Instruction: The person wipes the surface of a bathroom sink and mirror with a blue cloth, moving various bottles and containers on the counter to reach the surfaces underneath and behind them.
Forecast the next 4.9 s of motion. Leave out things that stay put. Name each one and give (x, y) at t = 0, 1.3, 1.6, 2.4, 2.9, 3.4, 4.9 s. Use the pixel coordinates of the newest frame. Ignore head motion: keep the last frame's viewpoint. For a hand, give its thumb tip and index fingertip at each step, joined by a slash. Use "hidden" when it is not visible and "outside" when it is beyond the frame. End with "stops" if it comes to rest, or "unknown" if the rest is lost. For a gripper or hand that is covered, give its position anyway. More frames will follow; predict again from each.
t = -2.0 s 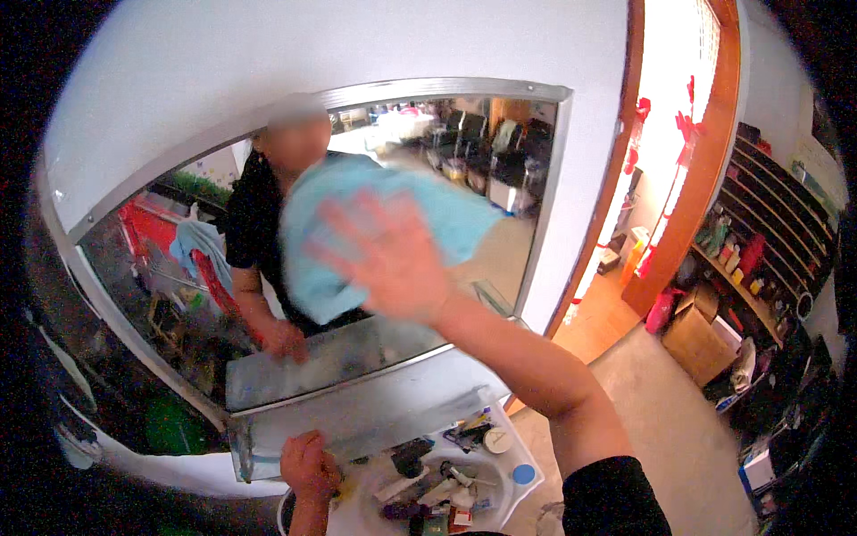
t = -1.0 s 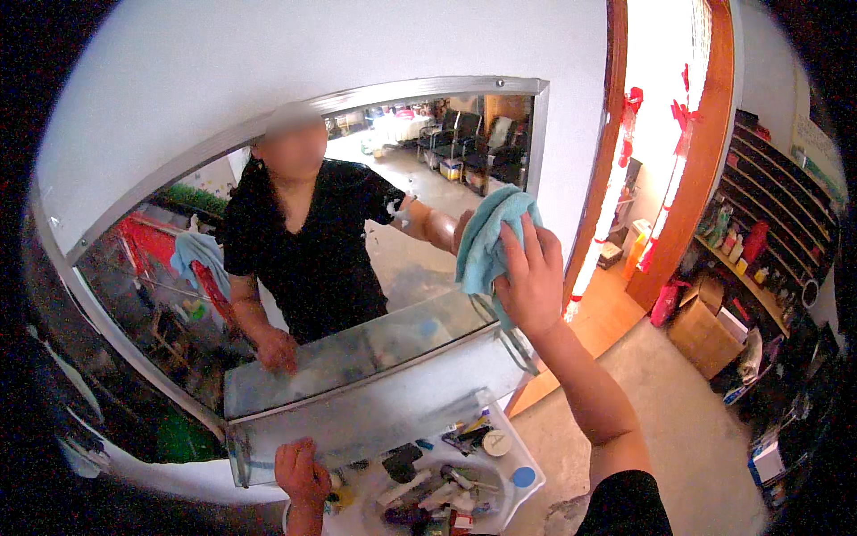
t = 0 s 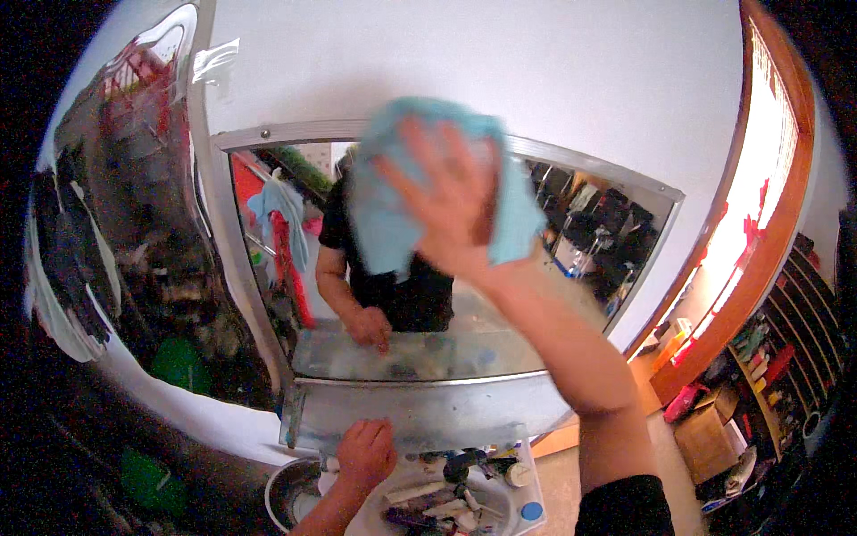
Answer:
light blue cleaning cloth: (439, 185) (326, 286) (294, 188) (361, 419) (451, 412) (362, 413) (472, 403)
left hand: (389, 441)/(391, 426) (317, 345)/(292, 299) (249, 253)/(240, 194) (320, 446)/(312, 412) (439, 455)/(433, 422) (323, 445)/(316, 415) (385, 426)/(390, 411)
right hand: (423, 205)/(386, 155) (304, 314)/(288, 283) (290, 234)/(256, 201) (360, 428)/(327, 408) (439, 430)/(429, 412) (331, 418)/(317, 402) (463, 412)/(450, 390)

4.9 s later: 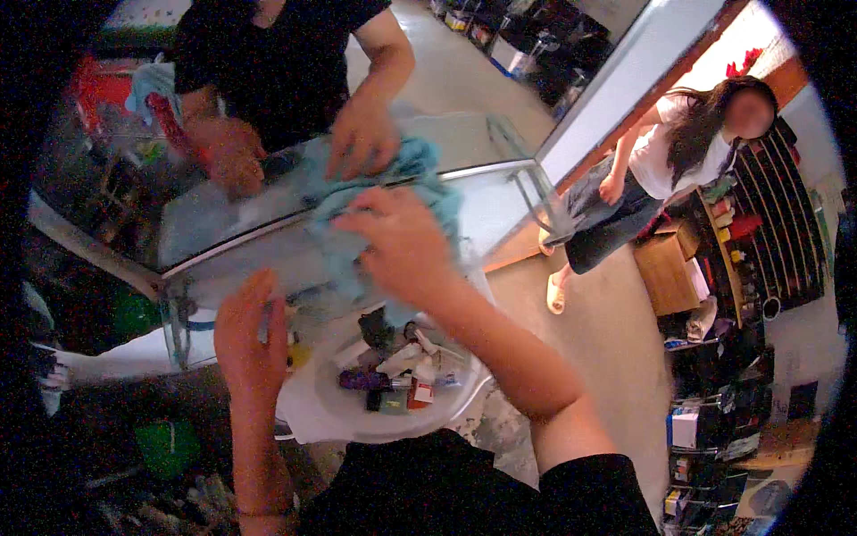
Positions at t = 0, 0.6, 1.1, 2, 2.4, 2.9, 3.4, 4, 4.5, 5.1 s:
light blue cleaning cloth: (382, 230) (435, 252) (575, 204) (471, 229) (393, 282) (472, 215) (343, 253) (223, 292) (255, 300) (156, 212)
left hand: (272, 299)/(270, 276) (284, 269)/(278, 281) (280, 273)/(275, 284) (278, 281)/(273, 286) (287, 271)/(282, 283) (281, 356)/(276, 332) (205, 374)/(180, 351) (205, 353)/(213, 338) (208, 350)/(222, 346) (200, 348)/(215, 344)
right hand: (372, 246)/(346, 218) (405, 268)/(389, 234) (587, 190)/(589, 165) (477, 255)/(454, 226) (394, 289)/(367, 267) (461, 223)/(450, 183) (370, 268)/(310, 248) (234, 294)/(193, 292) (278, 301)/(228, 296) (175, 231)/(148, 228)

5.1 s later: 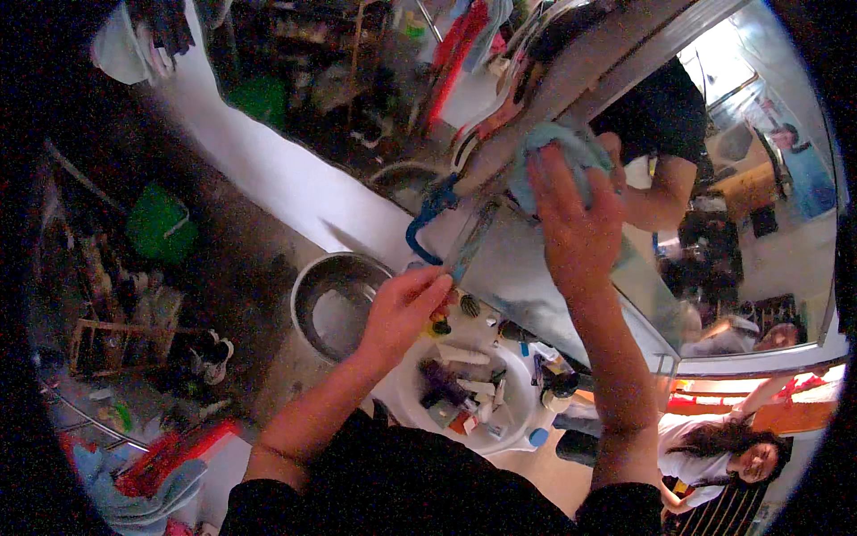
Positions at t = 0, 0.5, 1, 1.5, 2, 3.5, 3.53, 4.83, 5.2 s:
light blue cleaning cloth: (560, 167) (489, 294) (584, 367) (627, 372) (530, 297) (623, 364) (633, 370) (499, 412) (480, 347)
left hand: (442, 277)/(452, 285) (397, 268)/(435, 274) (414, 267)/(432, 272) (413, 255)/(418, 258) (424, 264)/(430, 261) (404, 251)/(407, 250) (406, 253)/(409, 250) (466, 367)/(473, 359) (442, 315)/(473, 307)
right hand: (553, 197)/(535, 161) (504, 316)/(467, 284) (571, 377)/(570, 342) (643, 370)/(648, 341) (508, 273)/(507, 248) (610, 369)/(623, 338) (622, 376)/(637, 346) (567, 421)/(564, 400) (624, 358)/(627, 339)

